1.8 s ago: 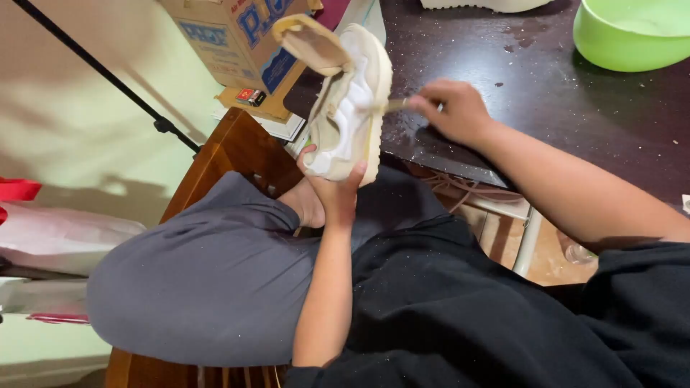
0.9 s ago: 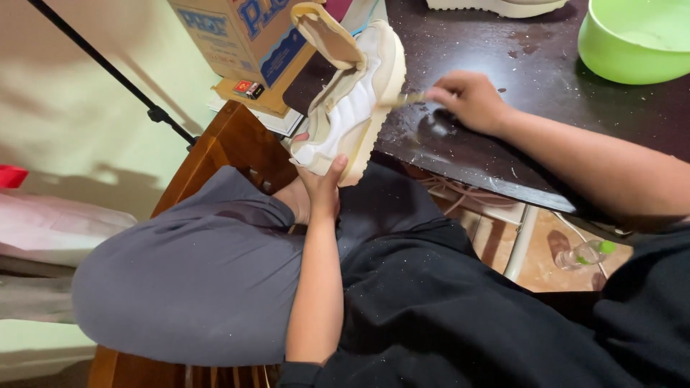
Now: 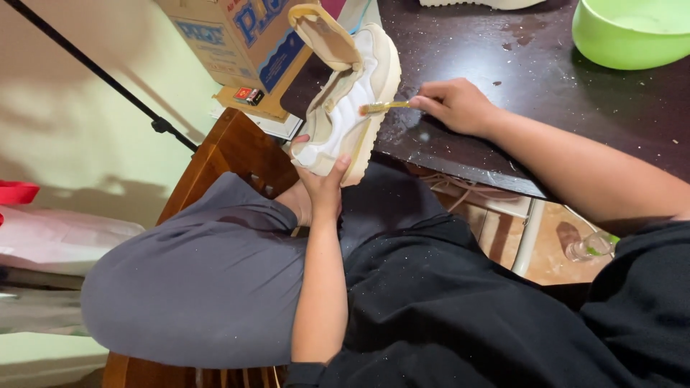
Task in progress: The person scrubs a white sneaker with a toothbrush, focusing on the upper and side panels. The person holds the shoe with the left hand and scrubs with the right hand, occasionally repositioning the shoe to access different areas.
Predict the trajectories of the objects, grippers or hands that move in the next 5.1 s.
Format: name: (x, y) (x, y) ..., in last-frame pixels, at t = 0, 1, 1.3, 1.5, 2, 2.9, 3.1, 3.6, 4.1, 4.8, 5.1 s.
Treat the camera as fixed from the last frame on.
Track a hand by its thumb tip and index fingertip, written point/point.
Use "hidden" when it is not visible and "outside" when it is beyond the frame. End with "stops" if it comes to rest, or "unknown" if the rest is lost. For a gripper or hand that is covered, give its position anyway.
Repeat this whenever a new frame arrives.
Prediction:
translucent yellow toothbrush: (405, 105) (406, 93) (403, 93) (404, 100) (404, 78) (416, 89) (416, 81) (415, 79) (412, 87) (405, 102) (409, 92)
left hand: (352, 153)/(306, 137) (355, 153)/(309, 138) (350, 151)/(305, 139) (350, 148)/(304, 137) (355, 152)/(309, 137) (370, 163)/(323, 142) (372, 161)/(323, 142) (371, 164)/(313, 138) (371, 164)/(316, 132) stops
right hand: (411, 97)/(425, 112) (414, 94)/(436, 109) (409, 96)/(431, 107) (408, 99)/(432, 106) (411, 83)/(432, 97) (425, 89)/(440, 98) (423, 81)/(447, 94) (422, 79)/(446, 91) (420, 86)/(446, 99) (412, 99)/(437, 121) (417, 89)/(430, 103)

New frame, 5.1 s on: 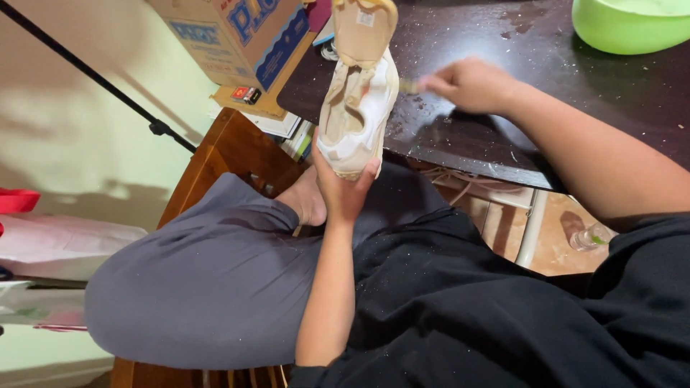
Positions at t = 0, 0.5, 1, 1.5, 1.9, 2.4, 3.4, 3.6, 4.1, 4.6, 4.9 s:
translucent yellow toothbrush: (411, 86) (404, 102) (402, 103) (410, 96) (409, 105) (410, 101) (408, 103) (406, 114) (439, 31) (270, 108) (194, 116)
left hand: (373, 160)/(318, 130) (374, 162)/(317, 132) (374, 163)/(318, 132) (376, 162)/(318, 131) (374, 162)/(318, 132) (378, 159)/(315, 125) (375, 160)/(321, 131) (377, 159)/(323, 130) (362, 130)/(315, 110) (303, 102)/(325, 103) (196, 102)/(230, 99)
right hand: (419, 82)/(433, 97) (415, 98)/(449, 113) (412, 100)/(445, 117) (421, 91)/(435, 99) (418, 104)/(450, 116) (420, 97)/(427, 110) (414, 95)/(441, 95) (413, 104)/(432, 106) (452, 55)/(439, 51) (390, 192)/(386, 158) (387, 174)/(386, 160)

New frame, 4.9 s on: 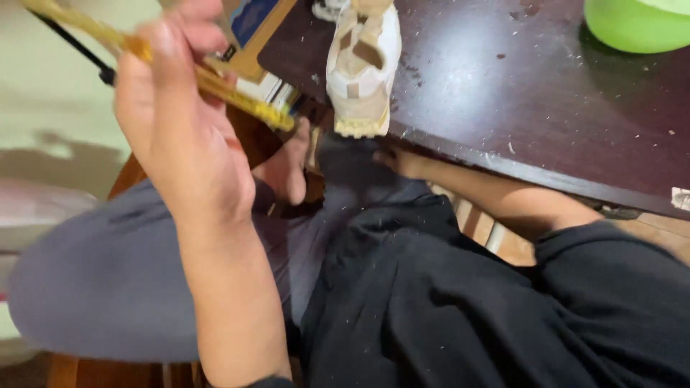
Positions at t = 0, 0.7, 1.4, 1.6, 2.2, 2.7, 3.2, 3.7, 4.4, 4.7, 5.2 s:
white and beige sneaker with tongue pulled out: (364, 63) (364, 63) (364, 63) (364, 63) (364, 63) (364, 63) (364, 63) (371, 57) (369, 61) (369, 64) (367, 92)
translucent yellow toothbrush: (156, 56) (160, 76) (147, 75) (170, 77) (171, 97) (212, 104) (448, 31) outside (447, 21) (427, 32) (432, 38)
left hand: (159, 35)/(207, 41) (209, 73)/(245, 86) (195, 76)/(231, 91) (222, 78)/(253, 93) (219, 98)/(251, 116) (244, 92)/(281, 75) (379, 137)/(329, 69) (414, 126)/(332, 69) (378, 127)/(316, 93) (383, 128)/(315, 94) (381, 159)/(317, 122)
right hand: (372, 154)/(372, 138) (404, 313)/(366, 306) (353, 156)/(357, 165) (338, 279)/(327, 275) (315, 226)/(297, 233) (337, 214)/(332, 214) (448, 77)/(440, 70) outside (461, 37)/(457, 23) (457, 33)/(440, 27) (448, 41)/(431, 32)

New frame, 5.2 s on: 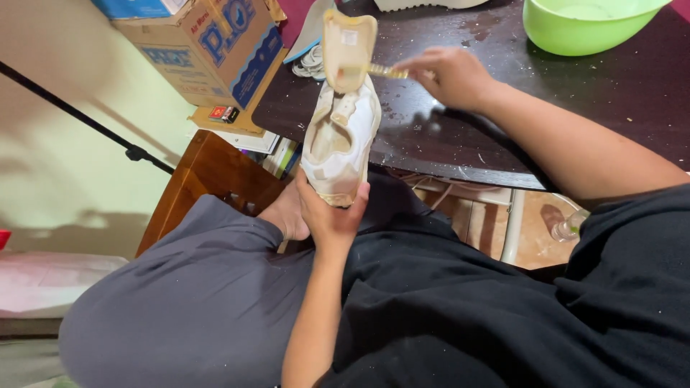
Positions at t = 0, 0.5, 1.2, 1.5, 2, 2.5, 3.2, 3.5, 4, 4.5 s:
translucent yellow toothbrush: (395, 73) (390, 74) (370, 65) (380, 52) (393, 70) (387, 62) (360, 66) (365, 62) (391, 64) (386, 73)
left hand: (364, 185)/(303, 162) (355, 196)/(292, 171) stops
right hand: (409, 73)/(393, 69) (413, 76)/(392, 73) (392, 63)/(373, 62) (402, 45)/(378, 46) (416, 68)/(401, 67) (406, 63)/(393, 59) (382, 65)/(362, 62) (383, 59)/(367, 58) (411, 52)/(405, 57) (403, 61)/(397, 69)

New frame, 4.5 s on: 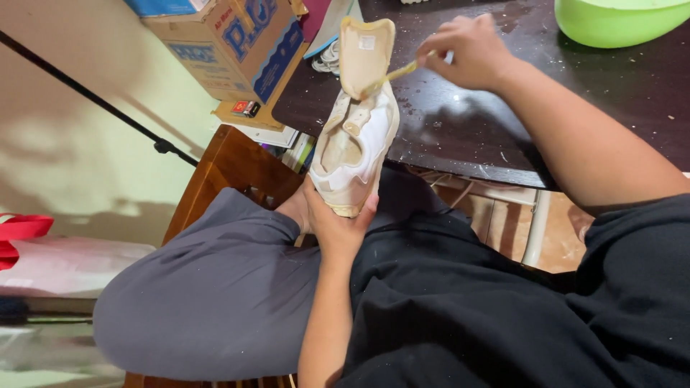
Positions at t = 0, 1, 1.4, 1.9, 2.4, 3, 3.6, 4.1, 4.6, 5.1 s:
white and beige sneaker with tongue pulled out: (356, 137) (358, 135) (355, 137) (356, 139) (372, 136) (367, 136) (365, 135) (367, 137) (365, 135) (341, 120)
translucent yellow toothbrush: (408, 69) (416, 52) (418, 43) (400, 18) (421, 11) (389, 60) (438, 47) (401, 84) (379, 95) (413, 66)
left hand: (373, 195)/(313, 167) (374, 194)/(313, 167) (374, 195)/(310, 170) (374, 197)/(312, 170) (391, 199)/(330, 165) (386, 197)/(321, 164) (384, 194)/(319, 162) (386, 195)/(319, 163) (387, 189)/(322, 163) (368, 179)/(333, 162)
right hand: (426, 56)/(419, 65) (424, 52)/(427, 52) (433, 41)/(437, 42) (376, 77)/(389, 52) (391, 69)/(416, 54) (394, 97)/(400, 90) (447, 47)/(448, 40) (405, 86)/(408, 75) (393, 88)/(386, 78) (424, 25)/(428, 30)

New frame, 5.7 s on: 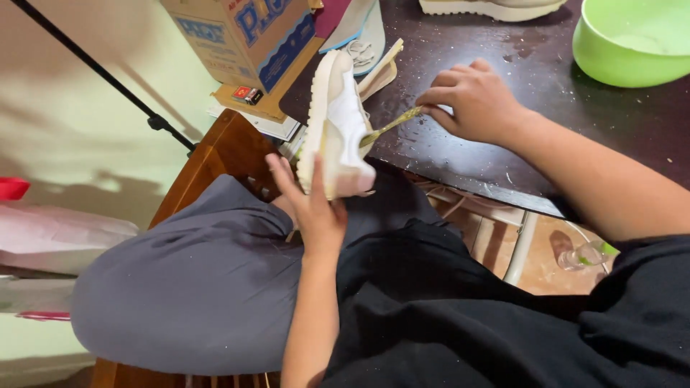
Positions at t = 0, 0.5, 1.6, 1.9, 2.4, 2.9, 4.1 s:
white and beige sneaker with tongue pulled out: (339, 125) (341, 121) (355, 124) (352, 123) (357, 125) (359, 124) (339, 123)
translucent yellow toothbrush: (408, 115) (401, 107) (407, 134) (402, 154) (420, 137) outside (398, 129)
left hand: (321, 198)/(317, 155) (372, 171)/(317, 145) (369, 188)/(322, 156) (367, 186)/(318, 158) (381, 187)/(326, 159) (379, 187)/(327, 161) (369, 177)/(304, 161)
right hand: (423, 108)/(420, 106) (421, 103)/(417, 101) (424, 126)/(415, 137) (419, 149)/(411, 151) (436, 130)/(425, 127) outside (423, 123)/(420, 117)

